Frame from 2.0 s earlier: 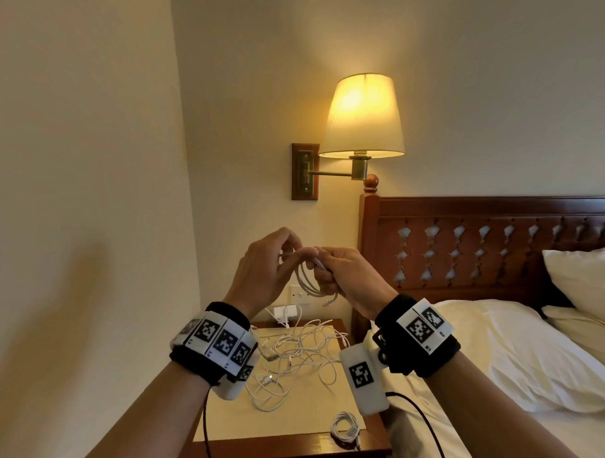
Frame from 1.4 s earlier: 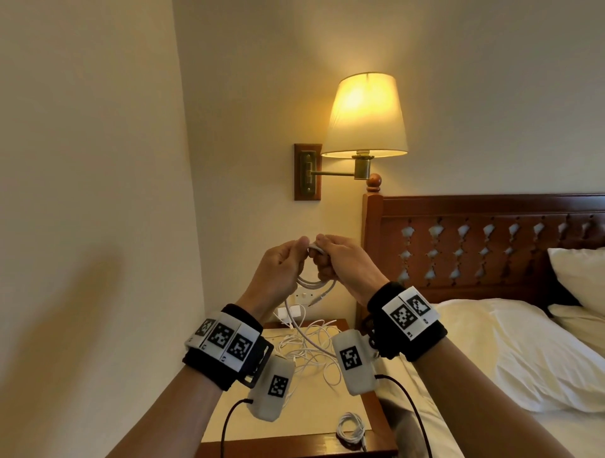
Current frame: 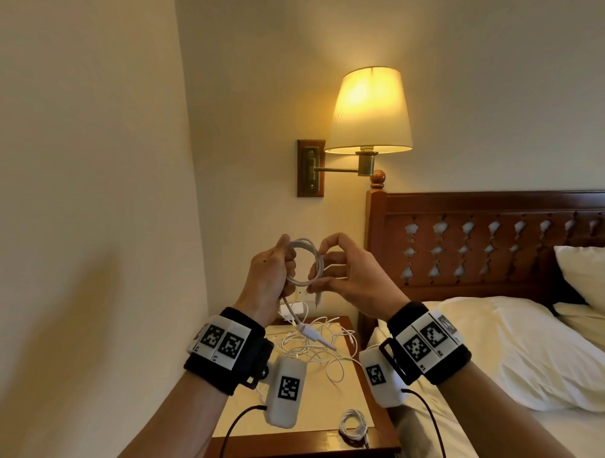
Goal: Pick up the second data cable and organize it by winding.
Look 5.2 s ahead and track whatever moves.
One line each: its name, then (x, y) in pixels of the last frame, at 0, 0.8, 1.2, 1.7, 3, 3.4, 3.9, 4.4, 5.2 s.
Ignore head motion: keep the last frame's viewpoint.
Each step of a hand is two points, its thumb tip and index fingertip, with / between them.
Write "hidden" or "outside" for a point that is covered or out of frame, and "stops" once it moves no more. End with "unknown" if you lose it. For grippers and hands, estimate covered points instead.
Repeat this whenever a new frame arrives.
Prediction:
white data cable: (303, 263) (310, 261) (319, 243) (312, 239) (327, 242) (315, 248) (319, 248) (313, 244) (318, 250)
left hand: (284, 235)/(296, 255) (292, 249)/(305, 261) (279, 289)/(285, 298) (271, 238)/(282, 245) (334, 332)/(337, 350) (301, 217)/(309, 234) (286, 249)/(291, 245) (298, 246)/(311, 246) (309, 256)/(309, 262)
right hand: (314, 285)/(320, 256) (327, 249)/(317, 259) (337, 235)/(326, 243) (333, 234)/(319, 244) (336, 226)/(327, 234) (327, 231)/(314, 244) (338, 222)/(316, 238) (328, 223)/(307, 236) (337, 228)/(322, 245)

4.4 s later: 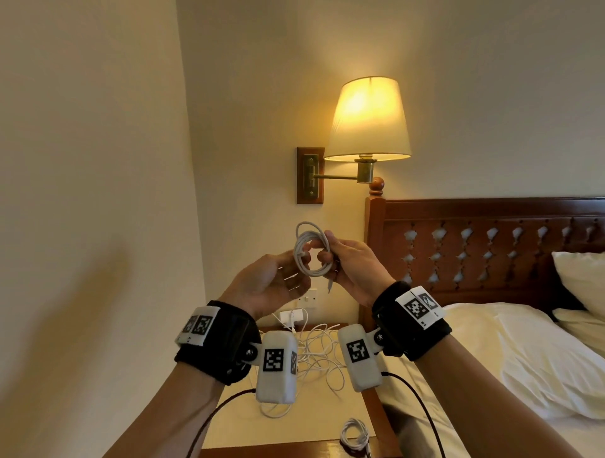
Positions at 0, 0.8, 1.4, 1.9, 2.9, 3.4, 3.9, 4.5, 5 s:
white data cable: (314, 252) (319, 257) (326, 260) (312, 255) (311, 268) (326, 267) (318, 272) (314, 281) (323, 342)
left hand: (299, 253)/(312, 254) (310, 264)/(310, 270) (265, 240)/(267, 241) (292, 265)/(295, 267) (311, 268)/(316, 276) (324, 277)/(311, 302) (305, 285)/(306, 290) (304, 284)/(310, 282) (309, 348)/(310, 352)
right hand: (329, 231)/(308, 244) (337, 236)/(323, 253) (333, 231)/(331, 259) (326, 237)/(319, 254) (312, 246)/(314, 269) (331, 243)/(332, 258) (320, 247)/(320, 267) (327, 280)/(327, 287) (364, 364)/(357, 358)

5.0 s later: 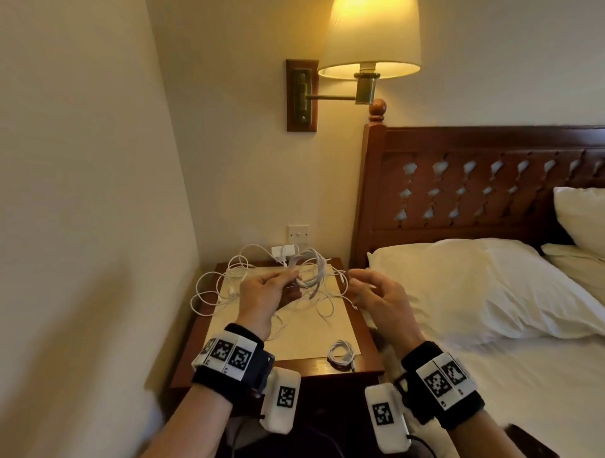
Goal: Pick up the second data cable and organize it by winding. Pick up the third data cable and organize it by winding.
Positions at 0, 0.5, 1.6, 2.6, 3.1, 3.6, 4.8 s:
white data cable: (311, 271) (310, 349) stops
white data cable: hidden hidden hidden (282, 170) (264, 196) (303, 203) (301, 186)
left hand: (297, 278)/(298, 281) (306, 349)/(302, 355) unknown
right hand: (353, 292)/(346, 286) outside unknown

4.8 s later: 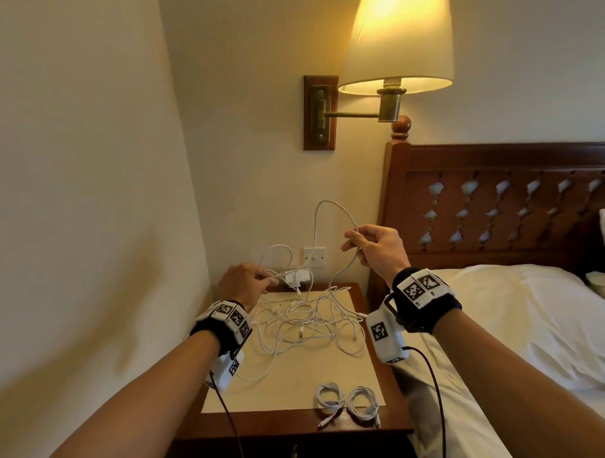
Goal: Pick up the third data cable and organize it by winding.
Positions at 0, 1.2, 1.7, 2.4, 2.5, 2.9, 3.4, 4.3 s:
white data cable: (320, 215) (287, 182) (267, 190) (258, 185) (278, 191) (289, 193) (295, 180) (360, 216)
left hand: (275, 271)/(270, 272) (210, 149)/(221, 177) (258, 136)/(269, 127) (256, 158)/(263, 159) (279, 174)/(291, 196) (217, 191)/(219, 188) (265, 166)/(273, 189) (340, 274)/(320, 306)
right hand: (353, 228)/(347, 235) (367, 197)/(353, 210) (292, 200)/(281, 200) (277, 151)/(281, 198) (280, 151)/(283, 196) (345, 173)/(355, 208) (327, 176)/(325, 205) (363, 174)/(338, 187)

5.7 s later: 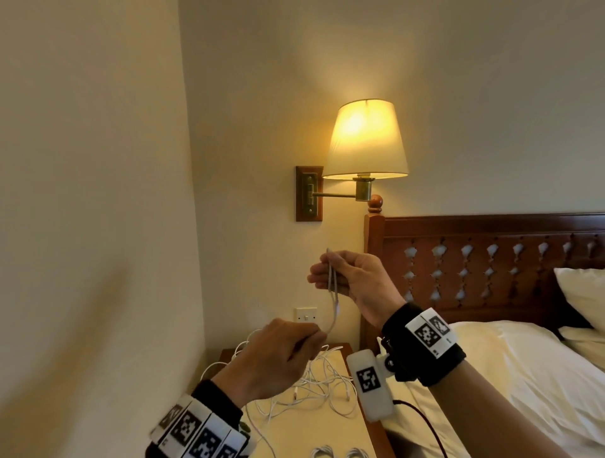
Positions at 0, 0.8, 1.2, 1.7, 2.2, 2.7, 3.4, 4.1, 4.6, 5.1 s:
white data cable: (333, 283) (320, 299) (317, 287) (337, 281) (324, 298) (311, 296) (307, 288) (303, 290) (306, 288) (296, 292)
left hand: (325, 332)/(309, 358) (304, 265)/(303, 269) (293, 280)/(291, 305) (330, 342)/(317, 360) (315, 275)/(309, 282) (307, 260)/(309, 281) (298, 260)/(303, 281) (294, 265)/(300, 290) (291, 263)/(300, 287) (280, 264)/(288, 288)
right hand: (331, 253)/(318, 261) (317, 277)/(299, 293) (329, 263)/(320, 266) (338, 253)/(325, 264) (320, 276)/(307, 290) (320, 269)/(311, 282) (325, 274)/(312, 281) (317, 287)/(317, 291) (314, 282)/(319, 271) (327, 310)/(320, 290)

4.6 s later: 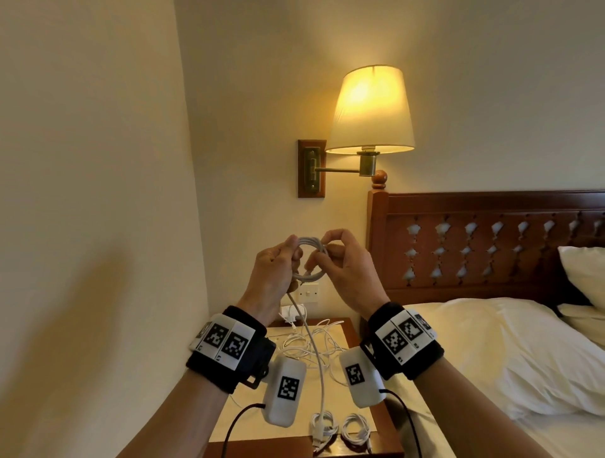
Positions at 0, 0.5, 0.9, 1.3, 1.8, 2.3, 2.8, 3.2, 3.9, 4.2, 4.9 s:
white data cable: (308, 260) (297, 264) (299, 265) (310, 250) (312, 243) (311, 255) (340, 240) (347, 248) (322, 255) (318, 258) (317, 262)
left hand: (293, 235)/(302, 259) (281, 237)/(290, 260) (285, 239)/(291, 266) (274, 294)/(285, 300) (283, 276)/(289, 284) (304, 251)/(318, 265) (330, 345)/(340, 356) (345, 376)/(360, 393) (285, 242)/(294, 249) (303, 261)/(313, 265) (297, 265)/(303, 271)
right hand: (315, 254)/(321, 243) (329, 282)/(322, 262) (312, 260)/(299, 268) (332, 235)/(320, 243) (336, 233)/(325, 240) (329, 241)/(319, 251) (356, 225)/(347, 232) (357, 230)/(348, 236) (338, 244)/(325, 252) (331, 244)/(319, 255) (329, 248)/(319, 260)

